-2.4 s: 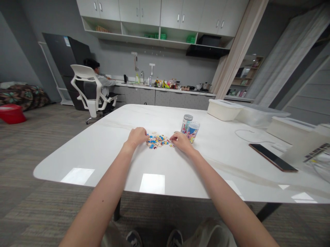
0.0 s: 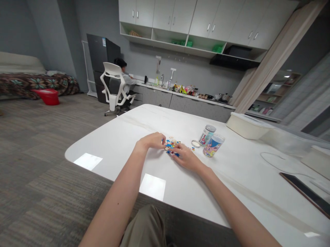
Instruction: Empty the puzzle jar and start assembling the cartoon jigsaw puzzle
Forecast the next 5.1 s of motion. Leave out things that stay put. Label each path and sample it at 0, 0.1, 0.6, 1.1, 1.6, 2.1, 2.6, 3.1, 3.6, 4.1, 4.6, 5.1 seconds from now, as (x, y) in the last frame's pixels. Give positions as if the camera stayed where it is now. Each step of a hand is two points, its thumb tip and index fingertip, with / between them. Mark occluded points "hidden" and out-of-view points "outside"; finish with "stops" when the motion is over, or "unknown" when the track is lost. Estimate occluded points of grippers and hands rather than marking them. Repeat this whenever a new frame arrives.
colorful jigsaw puzzle pieces: (172, 146) (172, 147) (174, 147) (176, 147) (176, 147) (175, 147) (176, 147) (176, 149) (177, 147) (180, 148) (177, 147) (176, 147)
left hand: (164, 147)/(163, 147) (164, 149)/(164, 148) (167, 154)/(170, 152) (169, 155)/(170, 154) (170, 157)/(170, 155) (169, 155)/(169, 153) (168, 154)/(170, 153) (170, 160)/(169, 155) (173, 155)/(173, 152) (174, 149)/(175, 151) (170, 152)/(168, 151) (169, 152)/(167, 150)
right hand: (173, 156)/(168, 152) (172, 157)/(167, 153) (174, 155)/(169, 154) (178, 153)/(174, 152) (176, 155)/(172, 154) (178, 154)/(174, 152) (179, 154)/(175, 152) (180, 152)/(176, 151) (180, 155)/(178, 154) (185, 151)/(184, 152) (184, 154)/(182, 152) (183, 154)/(180, 152)

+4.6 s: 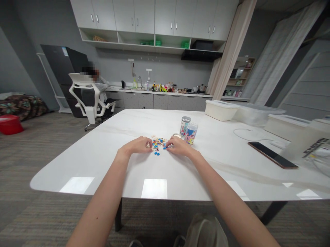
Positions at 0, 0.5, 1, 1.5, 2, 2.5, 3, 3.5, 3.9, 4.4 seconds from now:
left hand: (153, 150)/(151, 150) (152, 151)/(151, 150) (154, 152)/(154, 151) (152, 149)/(152, 152) (154, 149)/(152, 150) (149, 146)/(146, 147) (149, 148)/(148, 148) (154, 149)/(149, 150) (147, 144)/(147, 143) (149, 147)/(146, 147)
right hand: (167, 149)/(166, 147) (166, 149)/(164, 148) (167, 149)/(165, 149) (167, 148)/(165, 147) (168, 146)/(166, 145) (172, 145)/(167, 143) (168, 145)/(169, 145) (171, 142)/(170, 143) (171, 145)/(170, 146) (171, 145)/(170, 146)

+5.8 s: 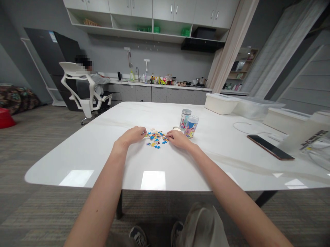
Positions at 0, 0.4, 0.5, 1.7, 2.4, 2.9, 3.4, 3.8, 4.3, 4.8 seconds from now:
left hand: (144, 134)/(145, 136) (144, 136)/(144, 138) (143, 137)/(144, 139) (148, 137)/(149, 137) (150, 141)/(149, 139) (145, 139)/(146, 138) (145, 139)/(147, 138) (147, 140)/(147, 139) stops

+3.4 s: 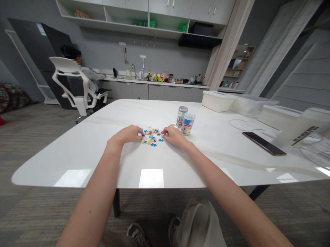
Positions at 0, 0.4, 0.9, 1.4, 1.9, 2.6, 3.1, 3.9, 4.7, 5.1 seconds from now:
colorful jigsaw puzzle pieces: (152, 137) (152, 136) (154, 136) (154, 136) (154, 136) (159, 137) (161, 136) stops
open puzzle jar with blue cartoon label: (188, 124) (188, 124) (188, 124) (188, 124) (188, 124) (188, 124) (194, 121) (198, 121) stops
left hand: (141, 137)/(144, 136) (144, 138)/(144, 137) (145, 139)/(145, 139) (144, 138)/(145, 136) (144, 138)/(146, 139) (154, 133)/(154, 130) (155, 135)/(155, 133) (153, 133)/(153, 132) unknown
right hand: (164, 136)/(163, 135) (164, 135)/(163, 132) (165, 132)/(163, 133) (166, 131)/(164, 132) (165, 134)/(161, 132) (171, 129)/(168, 129) (179, 129)/(177, 128) (175, 132)/(174, 132) (182, 131)/(181, 129) (183, 130)/(181, 130)

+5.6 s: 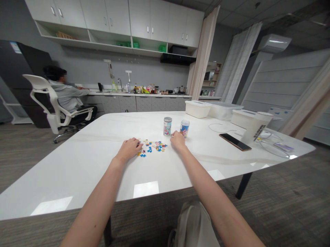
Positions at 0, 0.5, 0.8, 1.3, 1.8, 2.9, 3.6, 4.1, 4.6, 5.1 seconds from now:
colorful jigsaw puzzle pieces: (151, 148) (151, 148) (151, 148) (151, 148) (151, 148) (137, 148) (140, 150) (136, 150) stops
left hand: (141, 145)/(140, 146) (144, 145)/(144, 145) (144, 145)/(144, 145) (144, 145)/(144, 145) (144, 145)/(143, 144) (123, 145)/(127, 141) (132, 144)/(134, 141) (126, 142)/(127, 140) (122, 143)/(125, 144) (131, 146)/(131, 146)
right hand: (174, 138)/(173, 135) (164, 138)/(164, 132) (167, 138)/(168, 132) (163, 136)/(164, 131) (170, 136)/(170, 134) (150, 148)/(146, 144) (148, 147)/(145, 145) (144, 147)/(141, 145) (141, 145)/(138, 147) (143, 145)/(139, 148)

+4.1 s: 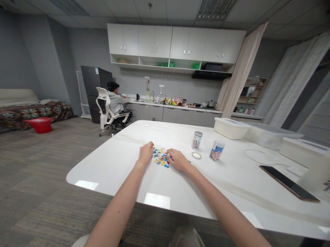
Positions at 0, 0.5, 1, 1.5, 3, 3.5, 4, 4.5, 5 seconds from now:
left hand: (153, 147)/(154, 146) (150, 148)/(152, 149) (156, 152)/(157, 152) (156, 150)/(157, 152) (156, 150)/(157, 149) (158, 151)/(160, 151) stops

